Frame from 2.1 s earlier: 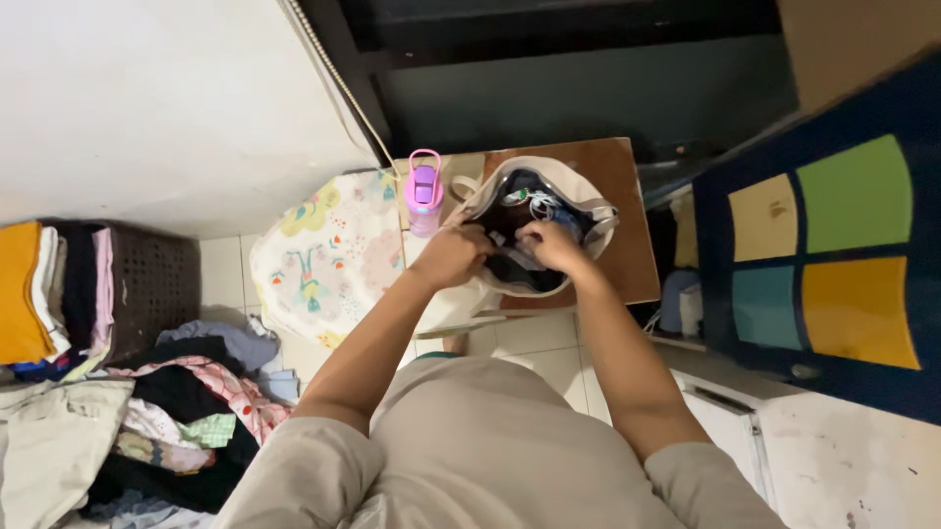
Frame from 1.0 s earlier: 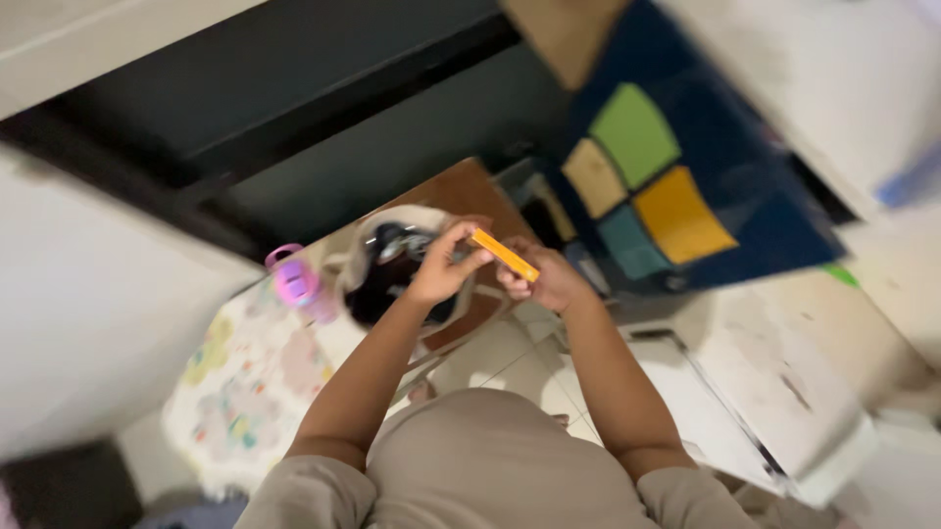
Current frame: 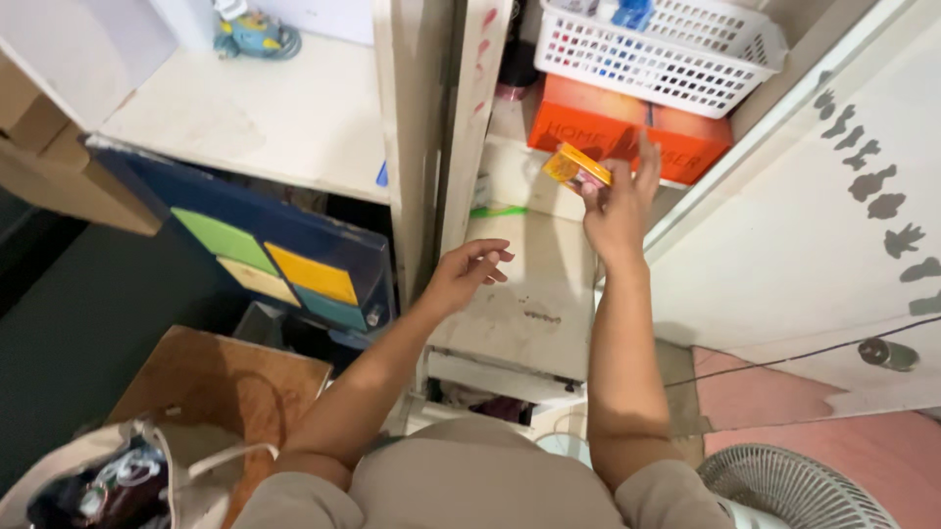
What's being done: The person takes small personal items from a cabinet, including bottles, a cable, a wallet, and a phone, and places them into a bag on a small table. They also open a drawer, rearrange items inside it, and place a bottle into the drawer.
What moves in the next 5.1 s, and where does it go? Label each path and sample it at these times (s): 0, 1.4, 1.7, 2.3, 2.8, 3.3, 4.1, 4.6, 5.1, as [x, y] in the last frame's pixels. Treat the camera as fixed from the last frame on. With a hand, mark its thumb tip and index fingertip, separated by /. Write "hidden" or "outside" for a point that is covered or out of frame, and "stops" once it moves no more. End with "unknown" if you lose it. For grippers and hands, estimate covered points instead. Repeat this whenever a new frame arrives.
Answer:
small yellow-orange packet: [576, 169] [663, 157] [657, 153] [634, 149] [640, 150] [648, 151] hidden hidden hidden
orange box drawer: [625, 147] [605, 171] [599, 169] [596, 169] [598, 170] [604, 165] [570, 147] stops
left hand: [494, 259]/[504, 246] [545, 165]/[551, 146] [540, 164]/[551, 146] [538, 166]/[549, 145] [535, 167]/[547, 145] [539, 160]/[547, 139] [453, 294]/[464, 264] [136, 435]/[139, 412] outside
right hand: [587, 187]/[599, 170] [702, 150]/[709, 151] [695, 126]/[709, 135] [667, 145]/[676, 153] [645, 127]/[664, 143] [605, 205]/[638, 181] [487, 238]/[486, 223] [199, 406]/[191, 404] [141, 496]/[128, 505]

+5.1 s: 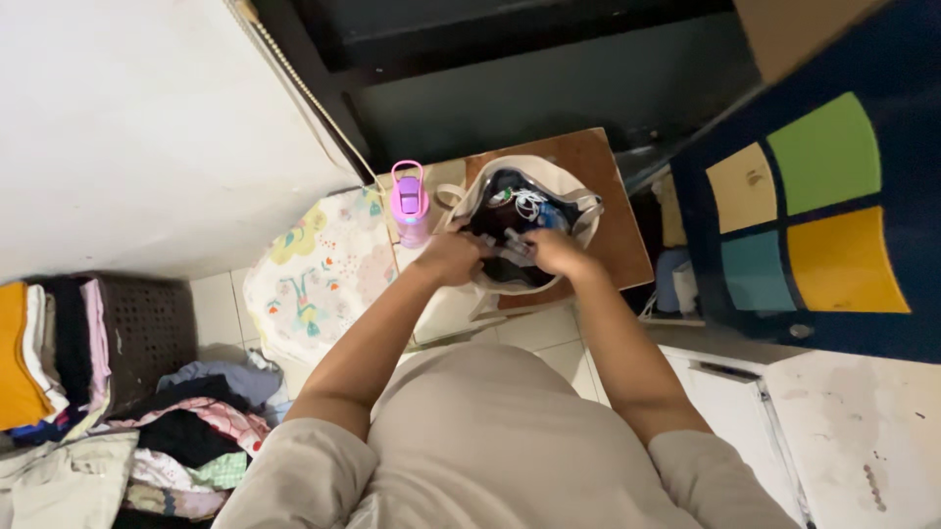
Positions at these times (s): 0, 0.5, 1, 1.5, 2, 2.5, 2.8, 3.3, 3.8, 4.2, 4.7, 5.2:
pink and white roll-on bottle: hidden [514, 263] [517, 245] [643, 221] [926, 370] outside outside outside outside outside outside outside
left hand: [476, 267]/[494, 258] [483, 288]/[475, 288] [478, 271]/[488, 245] [619, 183]/[622, 212] [872, 311]/[838, 359] outside outside outside outside outside outside outside
right hand: [528, 249]/[514, 242] [515, 245]/[508, 241] [524, 240]/[522, 230] [693, 197]/[666, 219] outside outside outside outside outside outside outside outside

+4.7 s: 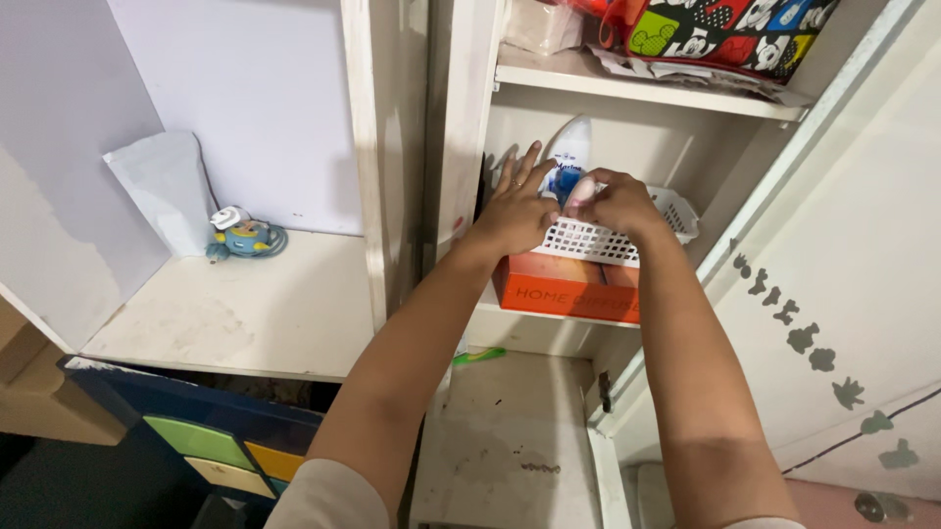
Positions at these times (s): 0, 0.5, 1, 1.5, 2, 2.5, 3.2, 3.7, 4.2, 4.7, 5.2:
pink and white roll-on bottle: [582, 195] [585, 196] [614, 193] [595, 177] [634, 184] [619, 201] stops
left hand: [551, 220]/[547, 223] [539, 218]/[545, 217] [543, 217]/[554, 199] [543, 233]/[553, 199] [574, 202]/[580, 179] [581, 201]/[587, 178] [586, 208]/[582, 173] [533, 238]/[551, 204] [499, 284]/[507, 248] [390, 511]/[399, 483] outside
right hand: [572, 216]/[582, 190] [572, 204]/[584, 194] [622, 186]/[625, 168] [603, 154]/[601, 147] [645, 158]/[648, 150] [625, 188]/[624, 189] [618, 197]/[634, 225] [622, 178]/[628, 215] [612, 223]/[605, 231] [432, 478]/[433, 487] outside

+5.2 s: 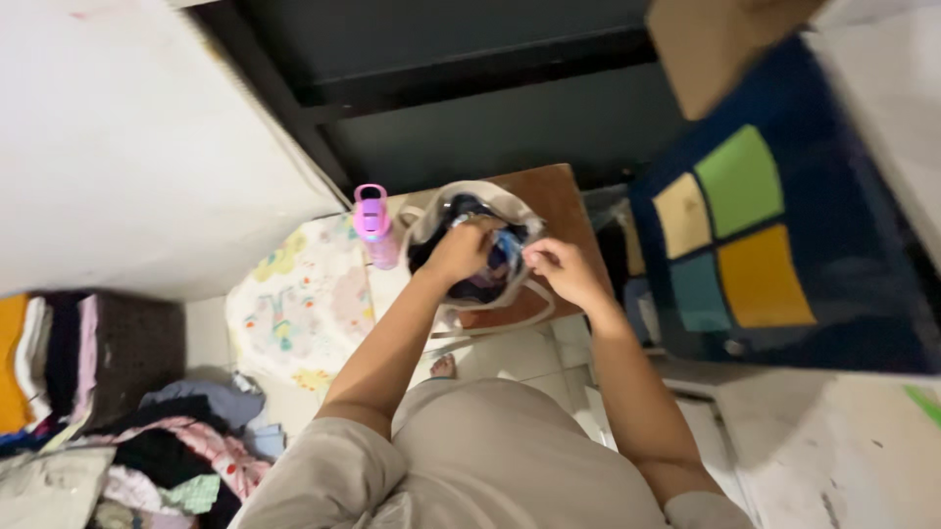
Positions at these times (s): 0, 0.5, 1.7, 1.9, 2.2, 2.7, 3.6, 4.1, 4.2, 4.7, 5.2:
slim white tube: hidden hidden [600, 246] [706, 315] [833, 405] outside outside outside outside outside hidden
left hand: [491, 238]/[503, 222] [450, 309]/[469, 287] [583, 231]/[586, 249] [683, 295]/[683, 314] [807, 385]/[812, 397] outside outside outside outside outside outside
right hand: [530, 253]/[525, 252] [468, 265]/[469, 260] [620, 243]/[622, 235] [736, 308]/[748, 322] [903, 408]/[890, 428] outside outside outside outside outside outside

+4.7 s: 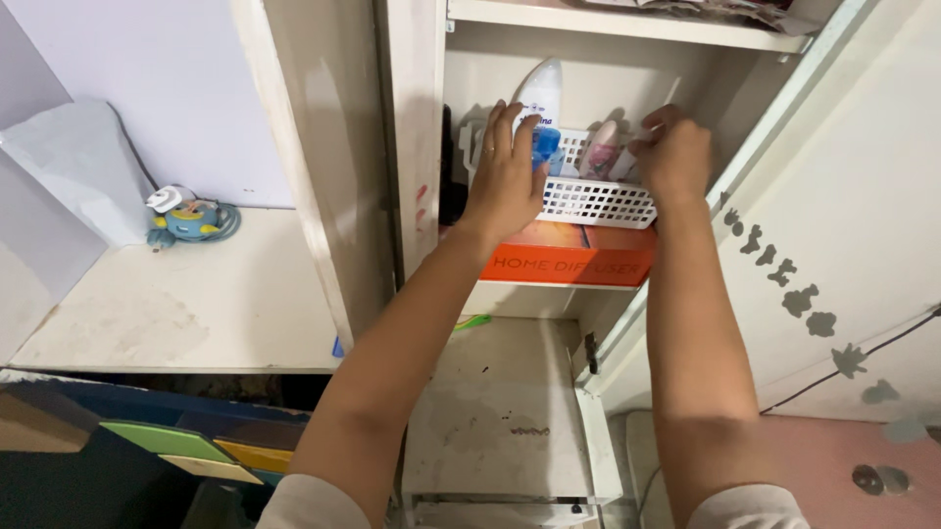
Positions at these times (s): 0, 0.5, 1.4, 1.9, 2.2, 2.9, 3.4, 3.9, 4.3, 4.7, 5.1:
small black jar: hidden hidden hidden hidden hidden hidden hidden outside outside [403, 423] [503, 318]
left hand: [541, 165]/[534, 117] [541, 180]/[535, 130] [444, 436]/[440, 400] outside outside outside outside outside outside [414, 443]/[382, 393] [485, 349]/[473, 295]
right hand: [633, 146]/[647, 124] [593, 160]/[601, 141] [462, 402]/[461, 399] outside outside outside outside outside outside [420, 438]/[400, 387] [505, 336]/[508, 280]

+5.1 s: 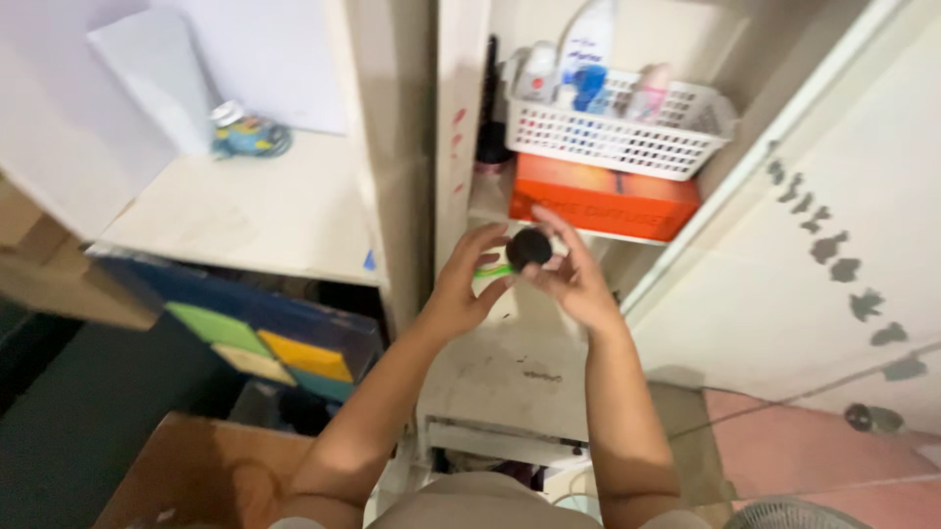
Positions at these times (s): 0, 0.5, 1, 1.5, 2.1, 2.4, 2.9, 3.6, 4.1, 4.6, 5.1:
small black jar: [529, 250] [678, 103] [669, 120] [656, 115] [656, 115] hidden hidden hidden hidden hidden hidden
small white jar: hidden hidden hidden hidden hidden hidden hidden hidden hidden outside [225, 422]
left hand: [510, 281]/[503, 227] [551, 205]/[552, 156] [549, 200]/[554, 160] [551, 185]/[554, 148] [449, 352]/[451, 328] [352, 439]/[354, 423] outside outside outside outside [236, 437]/[210, 401]
right hand: [530, 271]/[539, 218] [664, 109]/[691, 88] [647, 128]/[669, 125] [647, 103]/[699, 72] [477, 350]/[469, 326] [406, 420]/[402, 417] outside outside outside outside [242, 438]/[233, 400]

